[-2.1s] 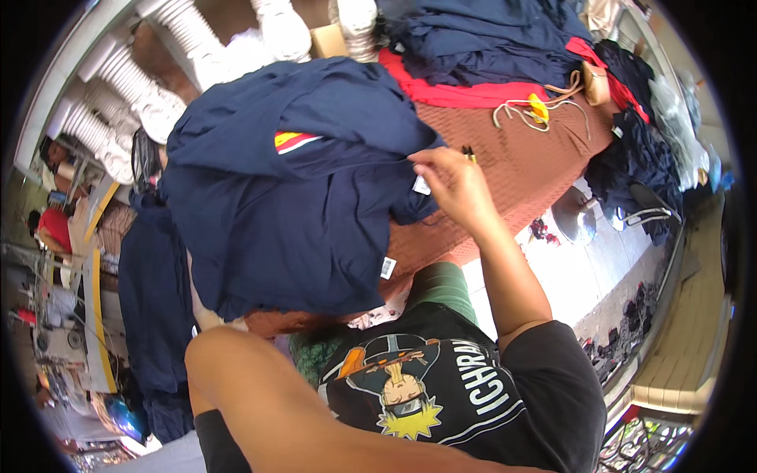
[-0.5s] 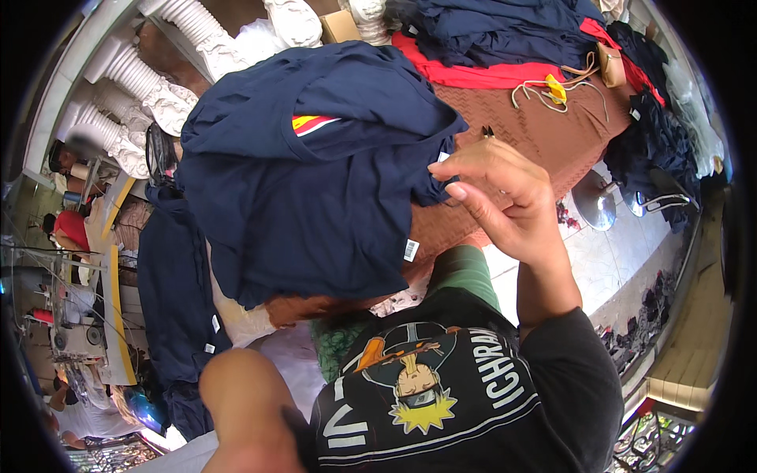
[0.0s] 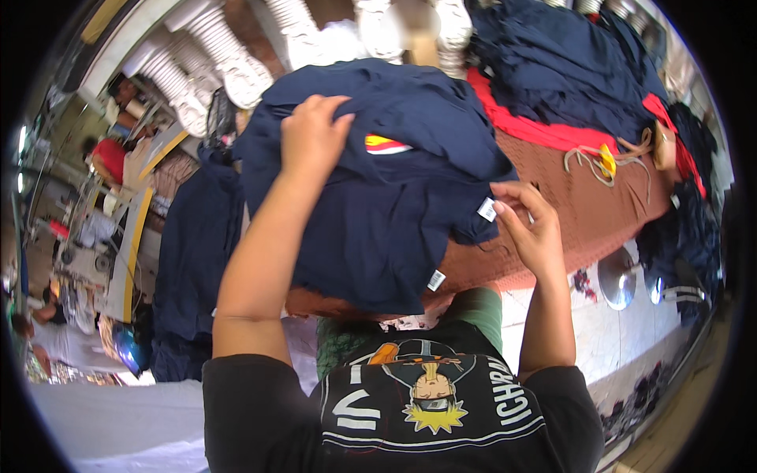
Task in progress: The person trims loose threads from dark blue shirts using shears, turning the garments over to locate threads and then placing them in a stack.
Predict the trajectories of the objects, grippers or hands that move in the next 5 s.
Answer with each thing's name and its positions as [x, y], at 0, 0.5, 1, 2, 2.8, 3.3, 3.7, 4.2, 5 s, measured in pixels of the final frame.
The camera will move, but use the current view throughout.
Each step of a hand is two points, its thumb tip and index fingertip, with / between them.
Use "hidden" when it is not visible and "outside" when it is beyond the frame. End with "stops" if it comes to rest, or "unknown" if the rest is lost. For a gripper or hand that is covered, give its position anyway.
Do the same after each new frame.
dark blue shirt: [373, 195] [370, 215] [346, 174] [363, 204] [333, 213] [316, 218] [314, 243] [381, 187] [355, 212]
left hand: [351, 114]/[342, 96] [369, 187]/[342, 139] [231, 130]/[243, 131] [313, 169]/[304, 158] [281, 164]/[297, 162] [180, 149]/[199, 133] [119, 249]/[129, 245] [341, 78]/[320, 73] [224, 187]/[231, 184]
right hand: [495, 207]/[494, 190] [438, 181]/[440, 187] outside [416, 223]/[408, 201] [374, 127]/[384, 153] [343, 196]/[351, 169] [413, 287]/[407, 267] [468, 94]/[457, 108] [473, 162]/[467, 153]

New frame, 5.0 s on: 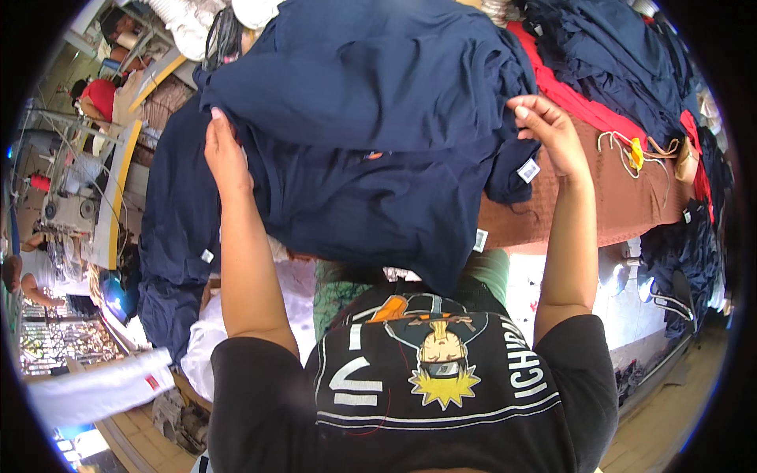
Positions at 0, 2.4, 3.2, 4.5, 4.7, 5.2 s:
dark blue shirt: [373, 148] [198, 210] [177, 307] [211, 196] stops
left hand: [216, 115]/[224, 112] [88, 318]/[81, 309] [130, 395]/[130, 396] [231, 114]/[219, 100] [305, 122]/[275, 115] [208, 117]/[213, 113]
right hand: [515, 115]/[508, 104] [143, 5]/outside [78, 261]/[81, 251] outside [523, 171]/[524, 155] [572, 141]/[574, 139]

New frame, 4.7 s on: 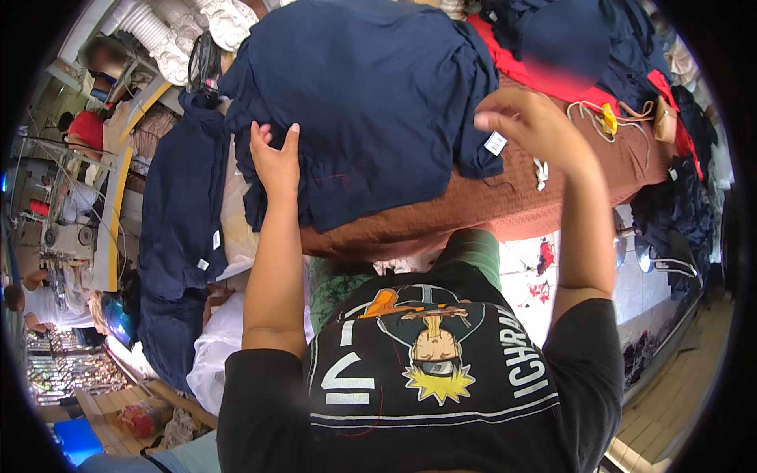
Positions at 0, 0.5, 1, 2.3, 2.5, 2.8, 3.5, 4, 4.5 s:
dark blue shirt: [367, 112] [373, 113] [367, 146] [382, 123] [391, 118] [376, 122] [382, 131] stops
small yellow and black thread shears: [541, 171] [541, 171] [536, 145] [555, 155] [528, 162] [491, 172] [499, 200] [503, 184] [491, 196]
left hand: [289, 126]/[261, 122] [200, 125]/[205, 123] [209, 168]/[210, 165] [303, 81]/[302, 73] [384, 133]/[381, 126] [447, 180]/[454, 160] [450, 196]/[452, 188] [456, 195]/[462, 184] [455, 194]/[458, 183]
right hand: [489, 138]/[489, 125] [544, 114]/[546, 113] [542, 146]/[550, 146] [530, 144]/[519, 143] [499, 161]/[500, 150] [471, 179]/[475, 166] [489, 207]/[489, 198] [494, 195]/[493, 182] [484, 205]/[483, 196]

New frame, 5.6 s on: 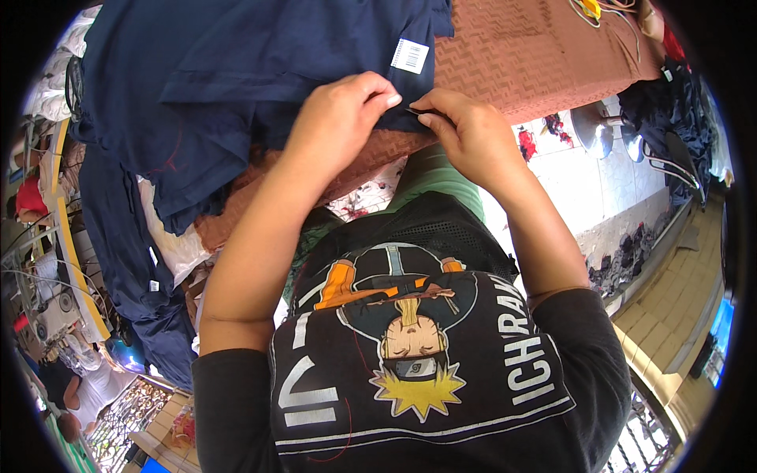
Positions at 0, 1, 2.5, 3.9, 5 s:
small yellow and black thread shears: [428, 114] [434, 105] [408, 104] [413, 107] [395, 109]
left hand: [391, 103]/[383, 100] outside [370, 90]/[369, 84] [375, 114]/[369, 104] [365, 124]/[363, 116]
right hand: [427, 117]/[423, 103] [424, 118]/[423, 93] [406, 108]/[403, 96] [413, 111]/[408, 100] [400, 119]/[398, 101]

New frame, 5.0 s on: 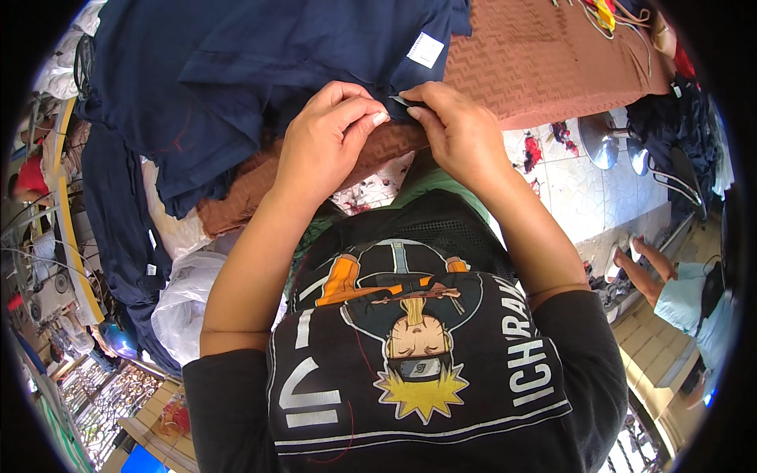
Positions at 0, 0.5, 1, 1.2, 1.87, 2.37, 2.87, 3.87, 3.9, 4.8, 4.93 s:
dark blue shirt: [266, 61] [267, 47] [270, 43] [267, 43] [266, 46] [269, 44] [269, 44] [263, 44] [264, 64] stops
small yellow and black thread shears: [408, 103] [483, 71] [471, 64] [463, 71] [454, 72] [459, 84] [449, 97] [474, 72] [484, 67] [532, 17] [537, 12]
left hand: [378, 116]/[375, 108] [391, 51]/[395, 64] [408, 94]/[414, 78] [405, 74]/[407, 71] [408, 66]/[412, 63] [403, 59]/[410, 67] [406, 61]/[412, 67] [347, 124]/[368, 120] [299, 135]/[328, 122] [432, 268]/[441, 250] [308, 199]/[302, 192]
right hand: [413, 113]/[412, 95] [444, 69]/[441, 79] [441, 65]/[435, 74] [444, 65]/[456, 63] [420, 73]/[429, 60] [452, 93]/[458, 73] [448, 107]/[452, 90] [464, 85]/[469, 66] [477, 81]/[483, 61] [613, 52]/[608, 37] [546, 19]/outside

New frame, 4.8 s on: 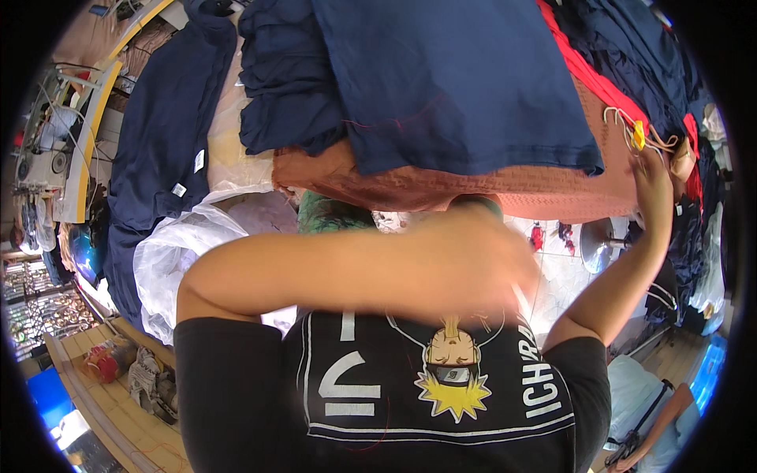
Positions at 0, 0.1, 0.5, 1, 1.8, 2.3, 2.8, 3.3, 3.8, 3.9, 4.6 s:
dark blue shirt: [455, 83] [455, 83] [449, 74] [438, 76] [436, 77] [441, 81] [441, 85] [436, 87] stops
small yellow and black thread shears: [594, 128] [598, 126] [457, 118] [424, 123] [397, 128] [408, 123] [375, 141] [383, 147] [366, 153] [369, 149] [465, 107]
left hand: [497, 270]/[508, 257] [406, 189]/[403, 182] [399, 124]/[396, 108] [372, 115]/[374, 114] [371, 128]/[362, 112] [343, 201]/[340, 191] [355, 162]/[353, 151] [342, 143]/[343, 141] [342, 152]/[346, 156] [338, 187]/[339, 189] [301, 202]/[299, 180]
right hand: [635, 167]/[635, 155] [601, 132]/[590, 105] [450, 120]/[444, 102] [420, 130]/[422, 116] [404, 135]/[404, 121] [415, 127]/[416, 115] [375, 145]/[374, 136] [378, 154]/[378, 143] [369, 159]/[367, 145] [375, 151]/[372, 137] [457, 118]/[460, 98]

